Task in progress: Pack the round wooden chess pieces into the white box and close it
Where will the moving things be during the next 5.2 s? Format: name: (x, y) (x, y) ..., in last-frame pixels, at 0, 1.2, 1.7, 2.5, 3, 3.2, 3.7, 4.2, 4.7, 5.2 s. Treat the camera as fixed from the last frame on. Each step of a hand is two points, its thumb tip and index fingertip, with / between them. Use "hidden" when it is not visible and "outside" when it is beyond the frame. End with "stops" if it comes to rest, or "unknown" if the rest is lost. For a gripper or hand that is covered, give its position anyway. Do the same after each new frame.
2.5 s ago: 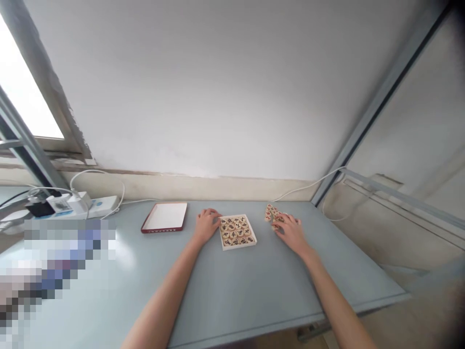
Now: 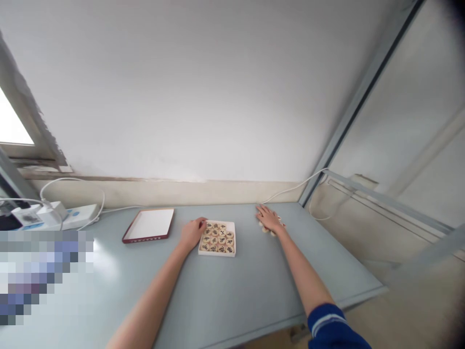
round wooden chess piece: hidden (228, 231) (251, 229) hidden hidden hidden hidden hidden hidden hidden
round wooden chess piece: hidden hidden hidden (232, 239) (238, 228) (255, 229) hidden hidden hidden hidden
right hand: (257, 214)/(257, 208) (227, 237)/(227, 235) (249, 229)/(250, 226) (234, 240)/(230, 237) (238, 228)/(237, 224) (254, 223)/(253, 218) (282, 212)/(284, 206) (278, 211)/(279, 207) (268, 215)/(265, 208) (226, 253)/(228, 247)

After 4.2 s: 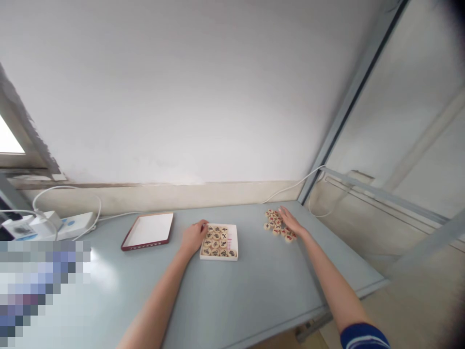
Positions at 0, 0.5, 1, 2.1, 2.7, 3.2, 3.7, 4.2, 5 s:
round wooden chess piece: (232, 253) (232, 253) (233, 253) (255, 221) hidden hidden hidden hidden hidden
round wooden chess piece: hidden hidden hidden hidden hidden (225, 248) (264, 241) hidden hidden
right hand: (279, 210)/(279, 207) (269, 215)/(266, 208) (229, 255)/(231, 249) (255, 223)/(255, 222) (252, 237)/(249, 232) (224, 250)/(222, 245) (264, 241)/(262, 237) (254, 239)/(249, 234) (237, 247)/(233, 242)

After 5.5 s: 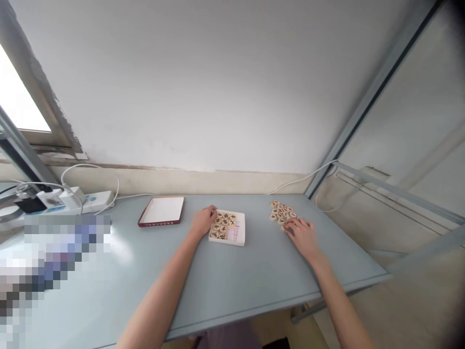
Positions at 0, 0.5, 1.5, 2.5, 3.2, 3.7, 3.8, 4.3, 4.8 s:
round wooden chess piece: hidden hidden hidden hidden (228, 216) (240, 210) (251, 207) hidden hidden
right hand: (286, 229)/(285, 229) (244, 224)/(237, 220) (274, 225)/(270, 226) (240, 217)/(240, 214) (236, 217)/(229, 213) (240, 214)/(238, 209) (250, 209)/(248, 205) (246, 218)/(241, 212) (231, 223)/(226, 220)

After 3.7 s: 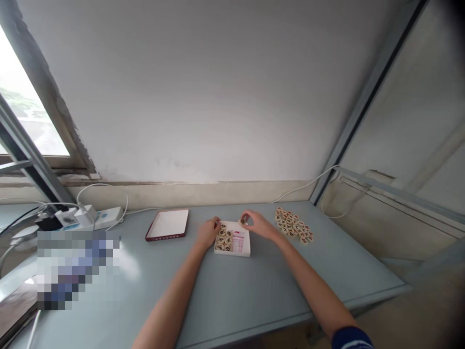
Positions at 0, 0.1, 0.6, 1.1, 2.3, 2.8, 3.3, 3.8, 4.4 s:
round wooden chess piece: (243, 221) (254, 217) hidden hidden hidden hidden hidden hidden hidden
round wooden chess piece: hidden hidden hidden hidden (245, 230) (273, 233) hidden hidden hidden
round wooden chess piece: hidden hidden hidden hidden (227, 248) (227, 248) (226, 247) (227, 244) (276, 232)
right hand: (243, 225)/(242, 219) (253, 220)/(252, 215) (250, 229)/(245, 223) (235, 234)/(231, 231) (246, 235)/(242, 232) (275, 234)/(270, 235) (230, 250)/(223, 251) (233, 251)/(226, 250) (278, 235)/(276, 233)

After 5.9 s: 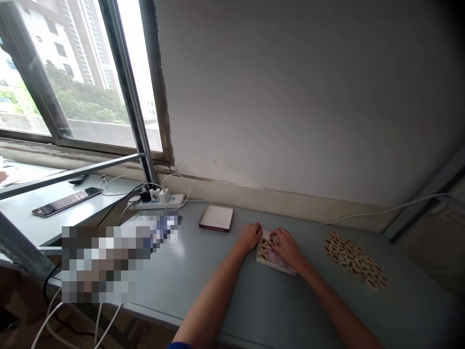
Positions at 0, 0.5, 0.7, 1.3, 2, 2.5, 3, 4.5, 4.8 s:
round wooden chess piece: (273, 239) (314, 246) hidden hidden hidden hidden hidden hidden hidden
round wooden chess piece: hidden hidden hidden (273, 246) (297, 233) hidden hidden hidden hidden
right hand: (272, 239)/(271, 237) (313, 245)/(312, 243) (309, 242)/(305, 235) (272, 250)/(270, 252) (295, 236)/(291, 230) (288, 242)/(282, 236) (276, 243)/(272, 240) (297, 234)/(291, 227) (266, 259)/(259, 256)

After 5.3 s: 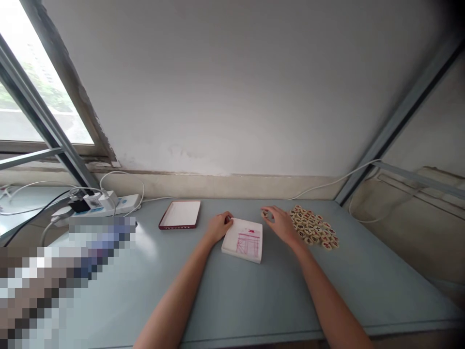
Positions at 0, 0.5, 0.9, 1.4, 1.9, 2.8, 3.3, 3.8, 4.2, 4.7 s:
folded paper chessboard with red print: (248, 243) (248, 243) (250, 243) (271, 237) (272, 237) (245, 230) (242, 230) stops
left hand: (231, 220)/(232, 220) (231, 220)/(232, 220) (231, 219)/(231, 219) (224, 212)/(225, 211) (218, 206)/(223, 206) (243, 221)/(241, 217) (238, 219)/(237, 218) (237, 222)/(237, 210) (233, 214)/(233, 212) (235, 226)/(235, 216)
right hand: (264, 217)/(260, 211) (266, 220)/(261, 215) (248, 237)/(246, 232) (270, 230)/(268, 222) (274, 237)/(272, 229) (249, 220)/(249, 209) (246, 221)/(245, 211) (251, 229)/(246, 217) (268, 218)/(264, 213) (291, 220)/(288, 219)

